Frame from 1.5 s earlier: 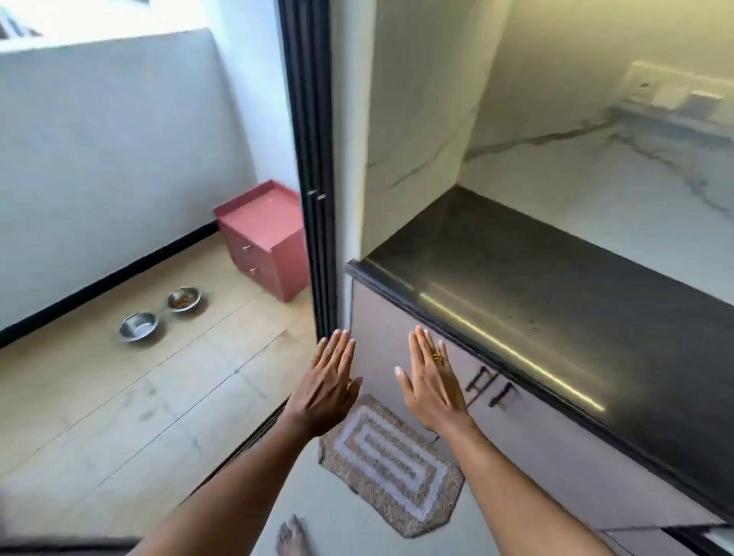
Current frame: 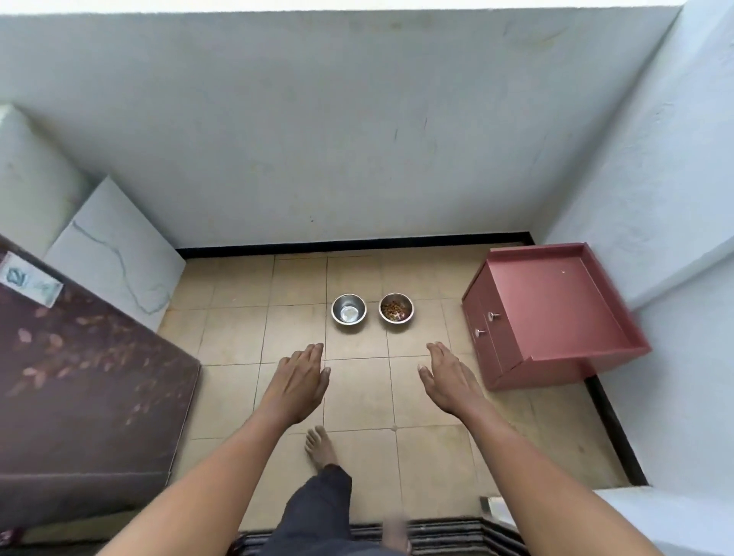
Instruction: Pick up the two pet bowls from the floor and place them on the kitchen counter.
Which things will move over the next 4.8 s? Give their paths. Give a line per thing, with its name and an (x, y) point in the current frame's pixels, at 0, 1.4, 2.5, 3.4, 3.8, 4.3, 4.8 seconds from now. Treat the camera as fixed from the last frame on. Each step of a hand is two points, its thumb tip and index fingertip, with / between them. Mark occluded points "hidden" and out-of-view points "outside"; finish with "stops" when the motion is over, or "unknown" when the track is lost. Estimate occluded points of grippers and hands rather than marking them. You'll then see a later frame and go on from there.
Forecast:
steel water bowl: (349, 310) (350, 299) (353, 291) (368, 236) (369, 280) (411, 382) outside
steel bowl with kibble: (396, 308) (392, 294) (401, 281) (429, 250) (440, 326) (480, 525) outside
left hand: (326, 369)/(318, 347) (339, 300)/(332, 300) (336, 292)/(338, 293) (343, 237)/(342, 243) (349, 268)/(343, 278) (398, 345)/(390, 351) outside
right hand: (424, 363)/(432, 341) (400, 309)/(411, 310) (415, 302)/(414, 302) (449, 290)/(444, 292) (470, 383)/(459, 391) outside outside

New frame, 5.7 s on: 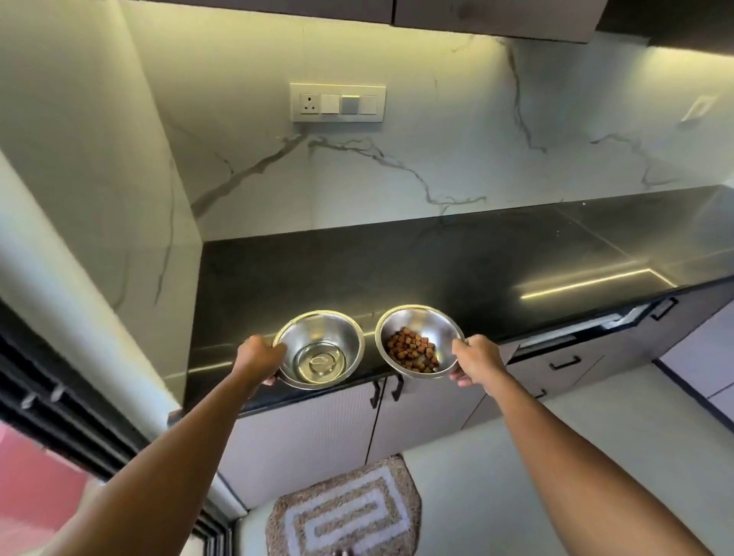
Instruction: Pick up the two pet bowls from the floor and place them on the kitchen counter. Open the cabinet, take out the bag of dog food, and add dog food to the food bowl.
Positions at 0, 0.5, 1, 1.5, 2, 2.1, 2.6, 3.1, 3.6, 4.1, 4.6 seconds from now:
steel water bowl: (319, 350) (344, 299) (352, 294) (352, 292) (354, 284) stops
steel bowl with kibble: (419, 340) (426, 292) (428, 280) (427, 280) (429, 272) stops
brown cabinet door with instruction sheet: (499, 15) (499, 15) (499, 15) (499, 15) (499, 15) (499, 15) (499, 15) outside outside outside outside
left hand: (277, 350)/(278, 366) (315, 300)/(317, 312) (328, 298)/(335, 309) (330, 298)/(332, 307) (341, 251)/(326, 242) (344, 222)/(332, 201) (364, 16)/outside (370, 31)/outside (392, 34)/outside (675, 15)/outside (688, 77)/(686, 62)
right hand: (456, 342)/(454, 354) (458, 292)/(455, 300) (459, 273)/(457, 283) (455, 273)/(459, 282) (430, 244)/(434, 227) (424, 218)/(425, 199) (409, 42)/outside outside outside (686, 56)/outside outside

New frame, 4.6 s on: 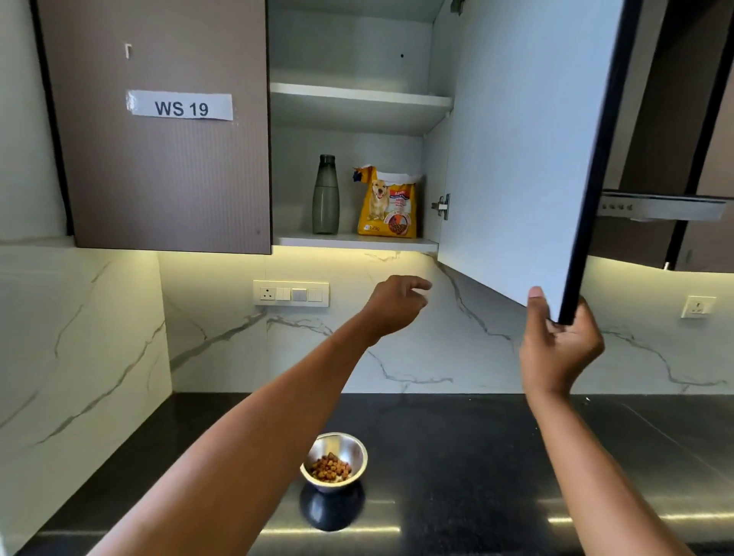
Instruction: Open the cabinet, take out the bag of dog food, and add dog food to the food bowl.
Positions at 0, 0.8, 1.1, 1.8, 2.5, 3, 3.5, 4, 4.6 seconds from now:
brown cabinet door with instruction sheet: (533, 143) (533, 168) (533, 168) (533, 168) (533, 168) (533, 168) (533, 168) (533, 168) hidden
yellow dog food bag: (388, 205) (388, 205) (388, 205) (385, 204) (380, 205) (347, 223) (289, 377) (270, 414) (275, 441)
left hand: (420, 300)/(431, 288) (323, 227)/(328, 218) (340, 205)/(343, 208) (381, 190)/(370, 204) (373, 192)/(363, 201) (335, 216)/(327, 214) (280, 381)/(269, 363) (252, 411)/(253, 403) (265, 434)/(264, 421)
right hand: (544, 292)/(545, 293) (388, 228)/(390, 227) (392, 198)/(395, 203) (407, 193)/(401, 204) (406, 194)/(402, 203) (390, 214)/(382, 223) (335, 363)/(323, 371) (294, 399)/(306, 392) (294, 421)/(288, 421)

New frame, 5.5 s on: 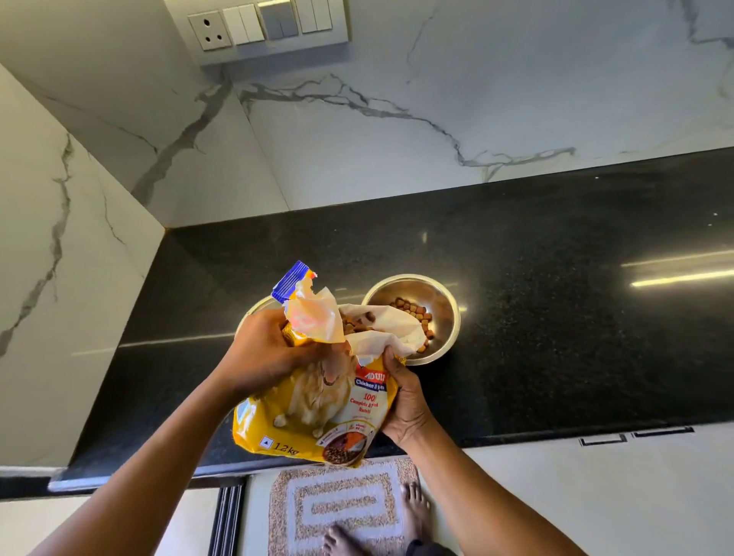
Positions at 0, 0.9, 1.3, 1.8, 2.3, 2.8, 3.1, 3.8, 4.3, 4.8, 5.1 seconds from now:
yellow dog food bag: (325, 384) (328, 377) (323, 375) (321, 374) (322, 372) (323, 371) (325, 369) (325, 368) (324, 371) (316, 364) (318, 367)
left hand: (335, 346)/(328, 327) (349, 324)/(333, 314) (343, 322)/(333, 312) (347, 322)/(334, 311) (349, 317)/(337, 306) (350, 316)/(336, 308) (354, 315)/(339, 309) (353, 313)/(340, 314) (353, 317)/(340, 314) (343, 311)/(334, 310) (343, 314)/(334, 313)
right hand: (372, 352)/(342, 346) (377, 346)/(341, 342) (373, 344)/(338, 341) (372, 345)/(338, 342) (374, 342)/(338, 339) (376, 342)/(340, 336) (381, 341)/(340, 340) (387, 337)/(347, 335) (388, 343)/(344, 345) (375, 346)/(349, 339) (372, 348)/(345, 345)

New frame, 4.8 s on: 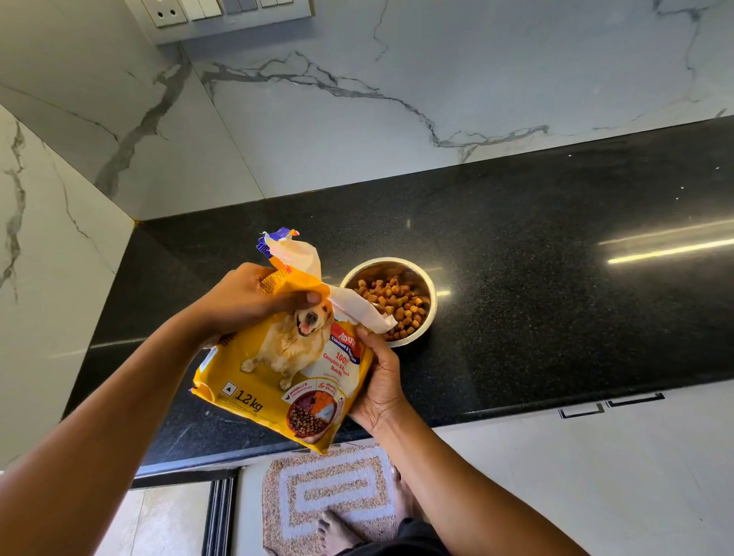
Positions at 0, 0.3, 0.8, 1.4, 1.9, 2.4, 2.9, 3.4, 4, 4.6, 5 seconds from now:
yellow dog food bag: (290, 350) (292, 353) (290, 356) (294, 352) (288, 362) (285, 364) (289, 366) (297, 352) (307, 356) (317, 374) (339, 376)
left hand: (312, 294)/(306, 295) (313, 298)/(306, 298) (309, 300)/(304, 299) (314, 297)/(308, 296) (313, 305)/(300, 306) (306, 309)/(298, 306) (310, 310)/(303, 305) (310, 294)/(307, 293) (322, 302)/(314, 297) (292, 357)/(291, 320) (304, 400)/(295, 344)
right hand: (350, 329)/(324, 324) (347, 331)/(321, 330) (350, 332)/(318, 333) (358, 334)/(327, 336) (354, 337)/(319, 339) (354, 342)/(316, 343) (358, 345)/(317, 346) (366, 323)/(326, 327) (373, 322)/(337, 326) (367, 332)/(343, 332) (369, 359)/(360, 333)

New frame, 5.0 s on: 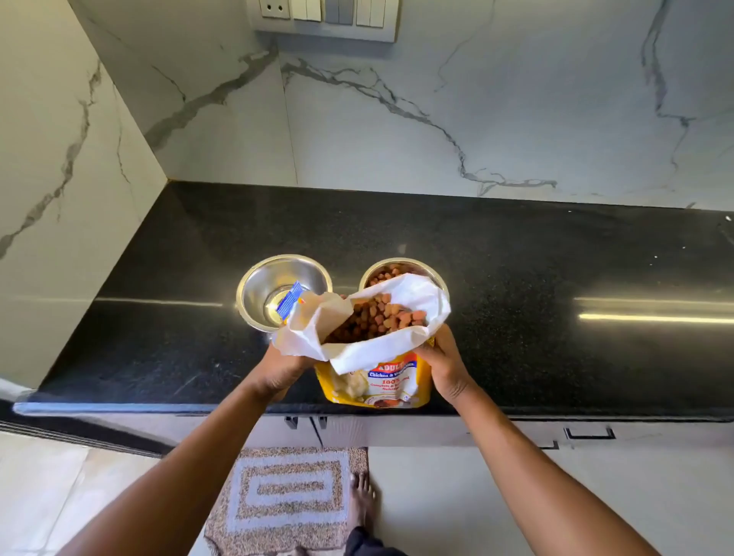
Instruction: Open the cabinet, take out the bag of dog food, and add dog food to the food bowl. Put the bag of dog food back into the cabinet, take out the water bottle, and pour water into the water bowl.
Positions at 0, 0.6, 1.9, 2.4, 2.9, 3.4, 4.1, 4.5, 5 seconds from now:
yellow dog food bag: (369, 342) (383, 357) (482, 70) hidden outside outside outside outside outside
left hand: (337, 355)/(327, 311) (350, 385)/(337, 338) (383, 120)/(350, 72) outside outside outside outside outside unknown
right hand: (403, 329)/(394, 309) (408, 397)/(420, 353) (605, 88)/(573, 119) unknown

